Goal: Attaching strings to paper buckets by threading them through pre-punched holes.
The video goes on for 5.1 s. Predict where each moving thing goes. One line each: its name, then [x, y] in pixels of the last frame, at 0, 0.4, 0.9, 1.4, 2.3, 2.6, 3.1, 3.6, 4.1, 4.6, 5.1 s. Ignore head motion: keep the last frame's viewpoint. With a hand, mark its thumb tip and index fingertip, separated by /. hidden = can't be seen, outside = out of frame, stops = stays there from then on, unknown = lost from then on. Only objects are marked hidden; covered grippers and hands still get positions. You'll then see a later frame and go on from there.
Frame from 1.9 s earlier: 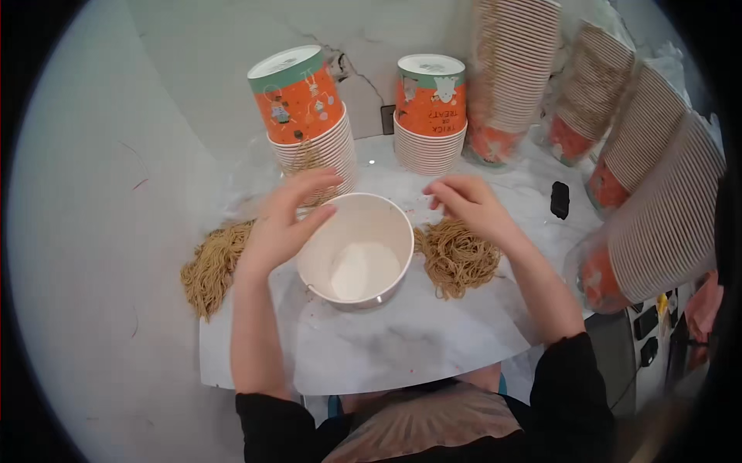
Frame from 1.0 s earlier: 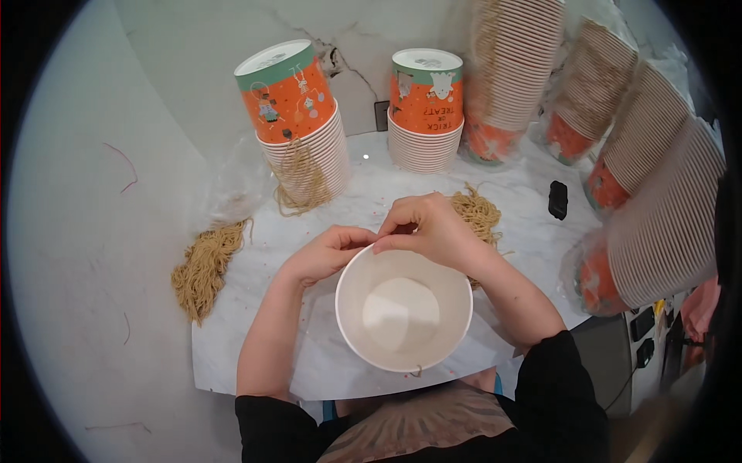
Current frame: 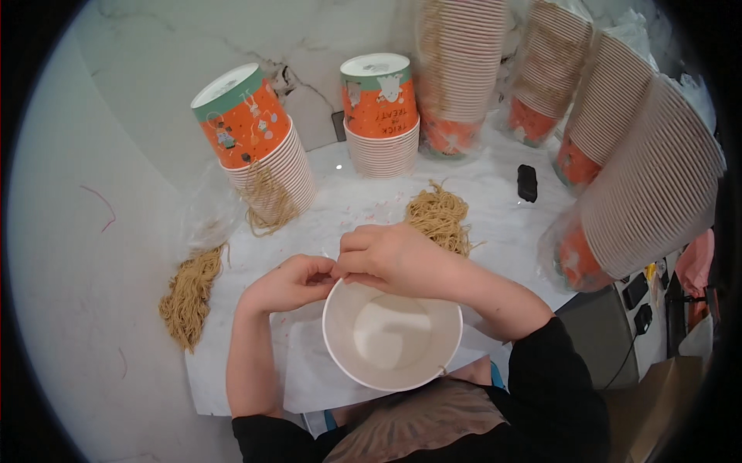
orange Halloween paper bucket: [392, 329] [389, 323] [386, 317] [378, 316] stops
tan twine string: [443, 370] [435, 371] [346, 259] [309, 282] [323, 310] [321, 319] [322, 306] [319, 307] [323, 315] [322, 310] [323, 308]
left hand: [339, 291]/[347, 282] [341, 264]/[350, 266] [330, 244]/[335, 246] [325, 250]/[324, 219] [331, 257]/[319, 256] [338, 256]/[332, 253] [340, 245]/[337, 240] [343, 252]/[342, 238] [345, 264]/[351, 264] [344, 258]/[346, 257] [340, 252]/[340, 250]
right hand: [353, 284]/[347, 271] [354, 273]/[350, 262] [360, 258]/[353, 249] [358, 237]/[362, 238] [356, 238]/[355, 234] [361, 234]/[353, 232] [360, 238]/[352, 219] [357, 249]/[351, 227] [365, 253]/[363, 248] [356, 271]/[358, 255] [359, 255]/[359, 251]

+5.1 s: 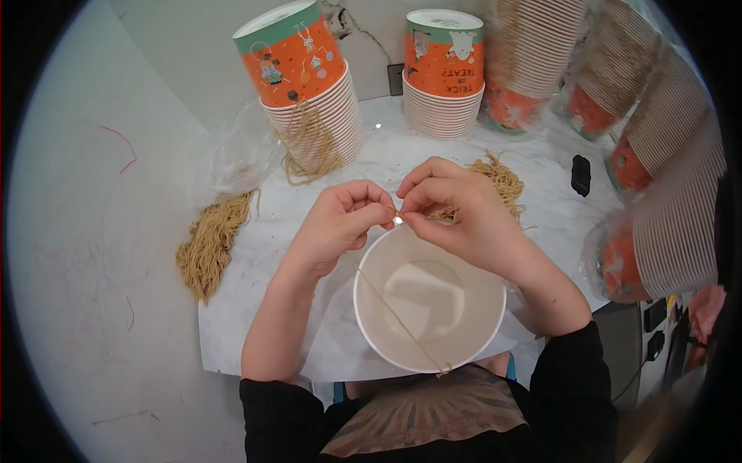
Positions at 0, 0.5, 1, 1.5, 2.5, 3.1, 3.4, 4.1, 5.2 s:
left hand: [390, 212]/[391, 210] [392, 202]/[388, 195] [396, 203]/[395, 193] [393, 202]/[390, 191] [392, 203]/[388, 196] [396, 210]/[393, 209] [395, 205]/[394, 206] [391, 201]/[391, 208] [380, 204]/[378, 216]
right hand: [414, 219]/[414, 214] [411, 205]/[415, 197] [412, 191]/[411, 191] [406, 196]/[410, 194] [406, 202]/[408, 201] [409, 209]/[409, 205] [408, 211]/[409, 209] [403, 219]/[415, 207] [420, 230]/[427, 222]

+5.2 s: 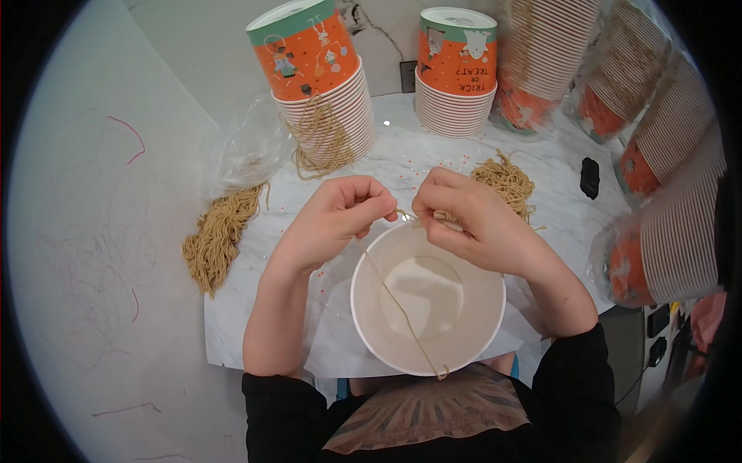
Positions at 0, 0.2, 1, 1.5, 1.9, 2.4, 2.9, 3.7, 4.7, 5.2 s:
orange Halloween paper bucket: [428, 299] [428, 301] [427, 308] [428, 312] [428, 312] [427, 312] [426, 302] [422, 311] [416, 315] [398, 281]
tan twine string: [376, 270] [377, 272] [378, 272] [382, 274] [384, 268] [389, 266] [361, 263] [361, 266] [358, 303] [354, 289]
left hand: [392, 199]/[389, 212] [393, 201]/[390, 214] [394, 205]/[394, 216] [403, 206]/[402, 216] [402, 208]/[400, 212] [389, 200]/[379, 187] [350, 195]/[339, 182] [346, 205]/[344, 195] [382, 403]/[424, 381] [322, 202]/[350, 201]
right hand: [431, 227]/[439, 219] [433, 230]/[436, 223] [434, 234]/[433, 229] [418, 216]/[422, 214] [412, 215]/[415, 217] [414, 216]/[413, 219] [415, 217]/[412, 221] [406, 223]/[399, 233] [459, 218]/[454, 206] [513, 241]/[501, 191]

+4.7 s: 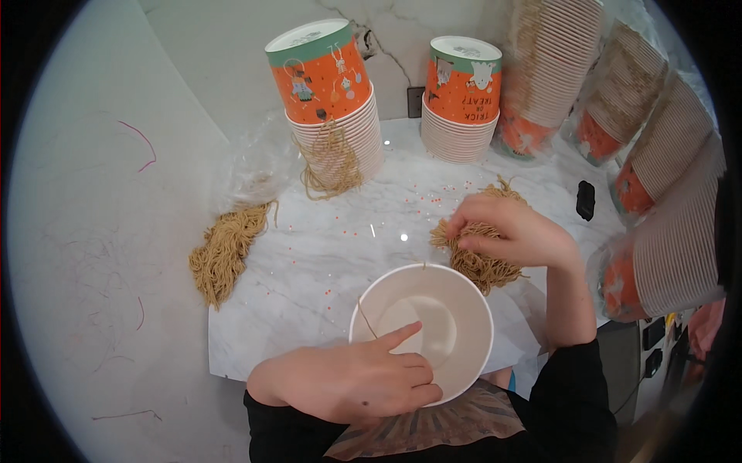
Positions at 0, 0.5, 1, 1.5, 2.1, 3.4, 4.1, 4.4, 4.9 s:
orange Halloween paper bucket: [422, 331] [411, 306] [308, 177] [240, 11] [311, 60] [319, 66] stops
tan twine string: [366, 319] [365, 306] [364, 288] hidden hidden hidden hidden hidden hidden
left hand: [388, 414]/[428, 393] [339, 225]/[364, 224] [234, 169]/[269, 146] [228, 113]/[236, 98] [298, 121]/[287, 120] [307, 127]/[294, 116] outside/[174, 462] outside outside
right hand: [463, 241]/[457, 230] [512, 262]/[502, 216] [366, 258]/[377, 86] [253, 49]/outside [299, 68]/[333, 8] [308, 69]/[341, 20] [457, 57]/[462, 38] [475, 72]/[476, 61] [466, 53]/[473, 50]

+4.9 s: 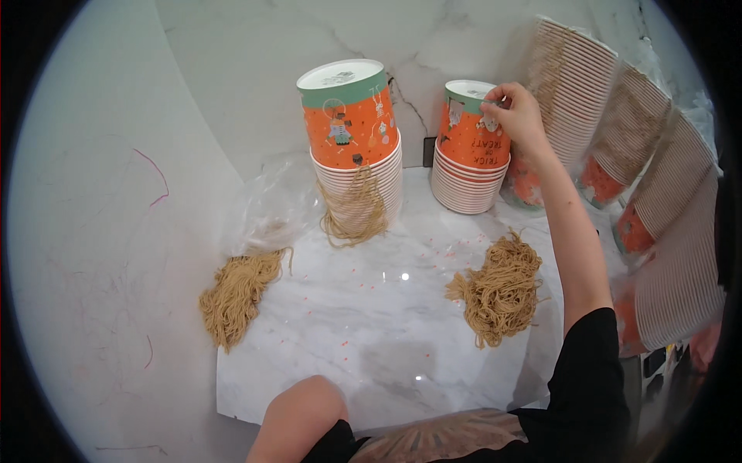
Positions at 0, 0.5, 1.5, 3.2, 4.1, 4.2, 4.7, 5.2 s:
orange Halloween paper bucket: [474, 126] [476, 62] [401, 296] [389, 260] stops
tan twine string: hidden hidden hidden [439, 323] [435, 273] [439, 270] [435, 327] [425, 348]
right hand: [481, 106]/[487, 103] [507, 54]/[513, 46] [460, 301]/[462, 294] [490, 330]/[487, 317] [563, 234]/[566, 235] [570, 229]/[572, 234] [465, 326]/[473, 293] [425, 366]/[420, 343]

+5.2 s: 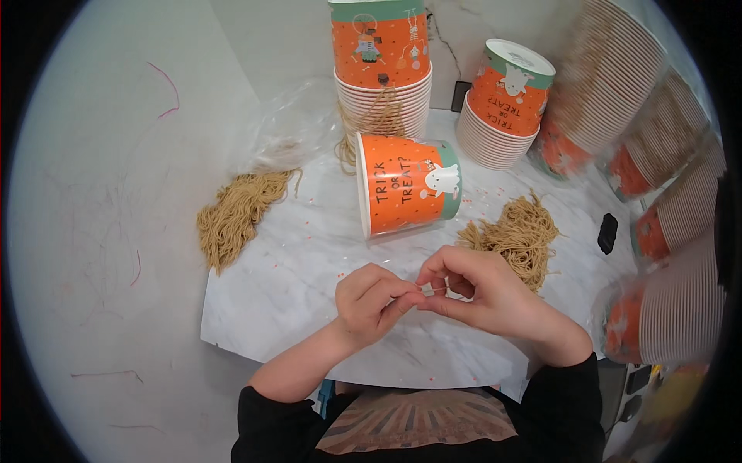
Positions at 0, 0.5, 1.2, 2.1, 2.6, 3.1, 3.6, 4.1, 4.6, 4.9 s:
orange Halloween paper bucket: [407, 184] [407, 184] [407, 184] [407, 184] [406, 185] [413, 211] [417, 230] [426, 231] [446, 236] [441, 238]
tan twine string: [430, 291] [457, 287] [443, 283] [422, 294] [452, 283] [455, 293] [430, 302] hidden hidden hidden
left hand: [421, 293]/[409, 287] [422, 289]/[425, 297] [409, 279]/[413, 300] [409, 282]/[409, 303] [359, 233]/[351, 205] [389, 249]/[380, 215] [396, 271]/[384, 227] [401, 281]/[391, 235] [410, 297]/[407, 250] [412, 293]/[406, 249]
right hand: [427, 311]/[426, 283] [440, 294]/[440, 286] [440, 292]/[438, 281] [435, 293]/[431, 284] [436, 228]/[438, 221] [441, 263]/[443, 255] [453, 305]/[451, 292] [457, 308]/[454, 292] [460, 301]/[463, 288] [456, 307]/[461, 295]

